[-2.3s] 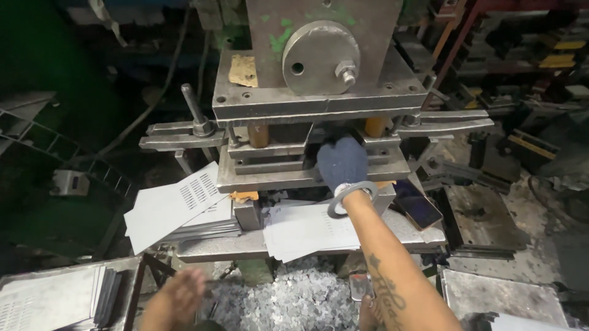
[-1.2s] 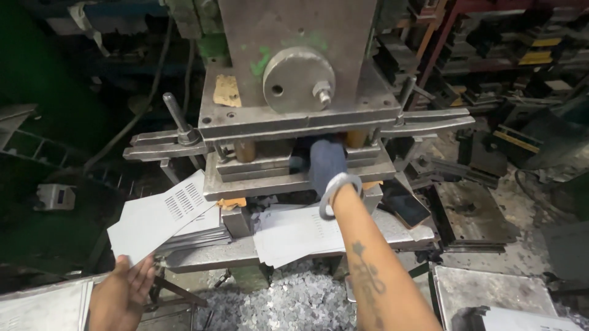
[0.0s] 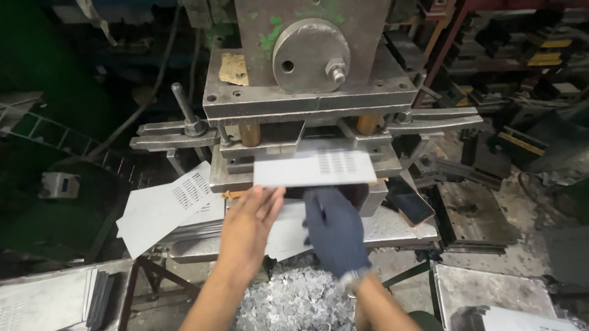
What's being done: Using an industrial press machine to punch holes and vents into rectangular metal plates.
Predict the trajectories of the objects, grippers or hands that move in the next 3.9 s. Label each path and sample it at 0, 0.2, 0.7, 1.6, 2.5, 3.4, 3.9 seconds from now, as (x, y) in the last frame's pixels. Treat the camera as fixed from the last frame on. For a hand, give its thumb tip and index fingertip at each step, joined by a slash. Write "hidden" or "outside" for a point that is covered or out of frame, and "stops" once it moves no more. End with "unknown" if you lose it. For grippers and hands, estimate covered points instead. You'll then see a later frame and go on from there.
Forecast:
vented metal plate: (313, 168) hidden hidden hidden (314, 228) stops
vented metal plate: (169, 210) (169, 210) (169, 210) (168, 208) (270, 201) hidden hidden
left hand: (254, 193)/(266, 191) (253, 207)/(268, 205) (172, 294)/(182, 291) (129, 258)/(138, 254) (199, 229)/(212, 229) (177, 272)/(187, 270) (188, 267)/(199, 265)
right hand: (308, 200)/(307, 200) (310, 152)/(312, 157) (315, 143)/(321, 150) (321, 155)/(322, 155) (319, 255)/(316, 260) (316, 149)/(317, 158) (308, 150)/(307, 170)

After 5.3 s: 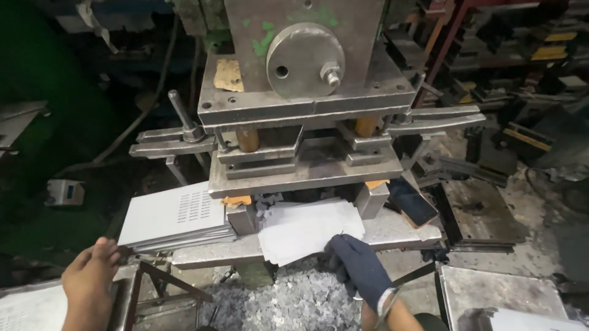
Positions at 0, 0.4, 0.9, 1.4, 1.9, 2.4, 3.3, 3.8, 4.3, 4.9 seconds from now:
vented metal plate: (172, 213) (172, 212) (112, 230) (311, 173) hidden hidden hidden (322, 209) (312, 228) (312, 228)
vented metal plate: hidden hidden (166, 212) (166, 212) (166, 212) (166, 212) (166, 225) (137, 255) (236, 219) hidden
left hand: (107, 240)/(112, 243) (116, 235)/(120, 238) (34, 272)/(47, 274) (246, 193)/(261, 190) (216, 224)/(230, 224) (144, 234)/(157, 231) (112, 269)/(118, 272) (76, 293)/(102, 287) (160, 247)/(168, 244) (214, 219)/(236, 221)
right hand: (336, 239)/(328, 252) (328, 265)/(323, 280) (329, 269)/(323, 282) (306, 196)/(299, 209) (319, 149)/(322, 155) (318, 154)/(322, 155) (323, 143)/(317, 139) (351, 226)/(341, 242) (333, 242)/(322, 254) (315, 149)/(315, 155)

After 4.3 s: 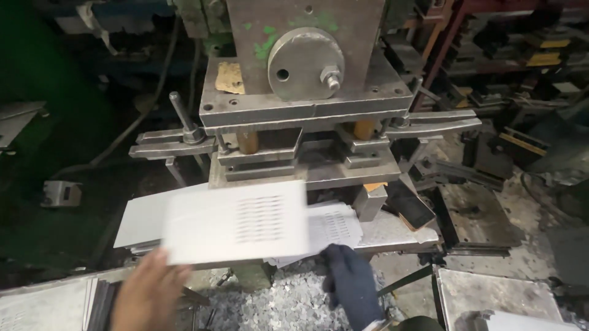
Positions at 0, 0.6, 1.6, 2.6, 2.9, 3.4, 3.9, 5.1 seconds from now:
vented metal plate: (237, 222) hidden hidden (314, 228) (312, 229) (305, 232) stops
vented metal plate: (145, 218) (145, 218) (172, 214) (139, 231) (128, 241) (320, 161) hidden hidden
vented metal plate: hidden hidden hidden (197, 194) (197, 194) (197, 194) (197, 194) (154, 232)
left hand: (161, 250)/(168, 247) (214, 223)/(237, 225) (128, 232)/(105, 243) (77, 277)/(88, 275) (55, 282)/(70, 278) (253, 191)/(271, 191) (210, 267)/(223, 263) (104, 275)/(117, 273)
right hand: (332, 246)/(321, 258) (315, 155)/(315, 161) (315, 155)/(309, 161) (333, 237)/(319, 256) (342, 239)/(330, 263) (316, 179)/(309, 186) (321, 151)/(322, 159) (324, 146)/(316, 150)

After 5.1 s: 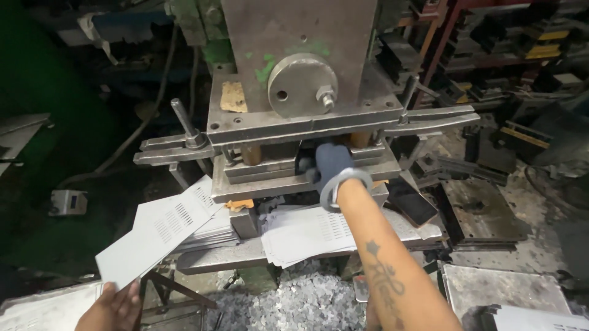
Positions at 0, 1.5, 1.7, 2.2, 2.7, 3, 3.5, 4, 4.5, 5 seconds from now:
vented metal plate: (155, 239) hidden hidden hidden hidden hidden (318, 224) (305, 233) stops
vented metal plate: hidden (172, 220) (172, 220) (171, 223) (165, 231) (165, 235) (145, 237) (309, 177) hidden hidden
left hand: (107, 283)/(120, 281) (226, 227)/(242, 226) (186, 266)/(200, 266) (134, 259)/(144, 260) (125, 273)/(133, 273) (131, 284)/(140, 281) (105, 289)/(114, 285) (250, 199)/(261, 199) (217, 239)/(232, 238) (202, 272)/(212, 270)
right hand: (319, 148)/(312, 152) (312, 150)/(315, 157) (320, 160)/(321, 163) (311, 164)/(311, 173) (313, 153)/(306, 157) (320, 149)/(313, 146) (340, 236)/(331, 236) (317, 213)/(308, 212) (317, 147)/(316, 156) (315, 153)/(305, 163)

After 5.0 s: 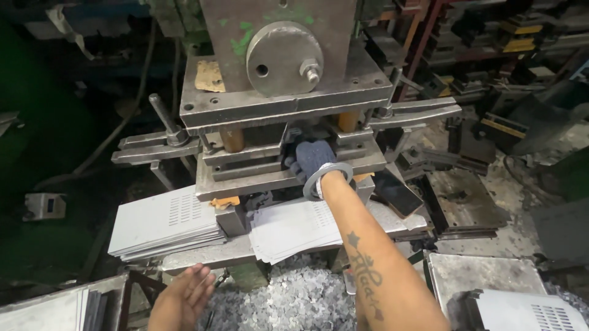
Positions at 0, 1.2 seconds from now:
left hand: (187, 271)/(199, 269) (238, 285)/(229, 246)

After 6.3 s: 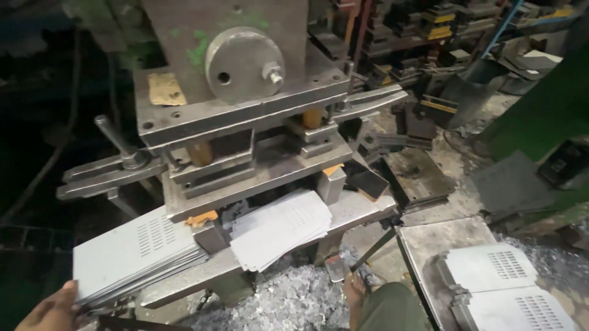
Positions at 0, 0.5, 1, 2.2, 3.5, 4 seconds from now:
vented metal plate: (134, 251) (126, 248) (215, 236) hidden (283, 227) (262, 241)
vented metal plate: hidden hidden (106, 261) (134, 256) (93, 285) (266, 170)
left hand: (69, 284)/(66, 296) (61, 292)/(63, 306) (155, 273)/(171, 272) (85, 286)/(80, 294) outside (208, 205)/(224, 203)

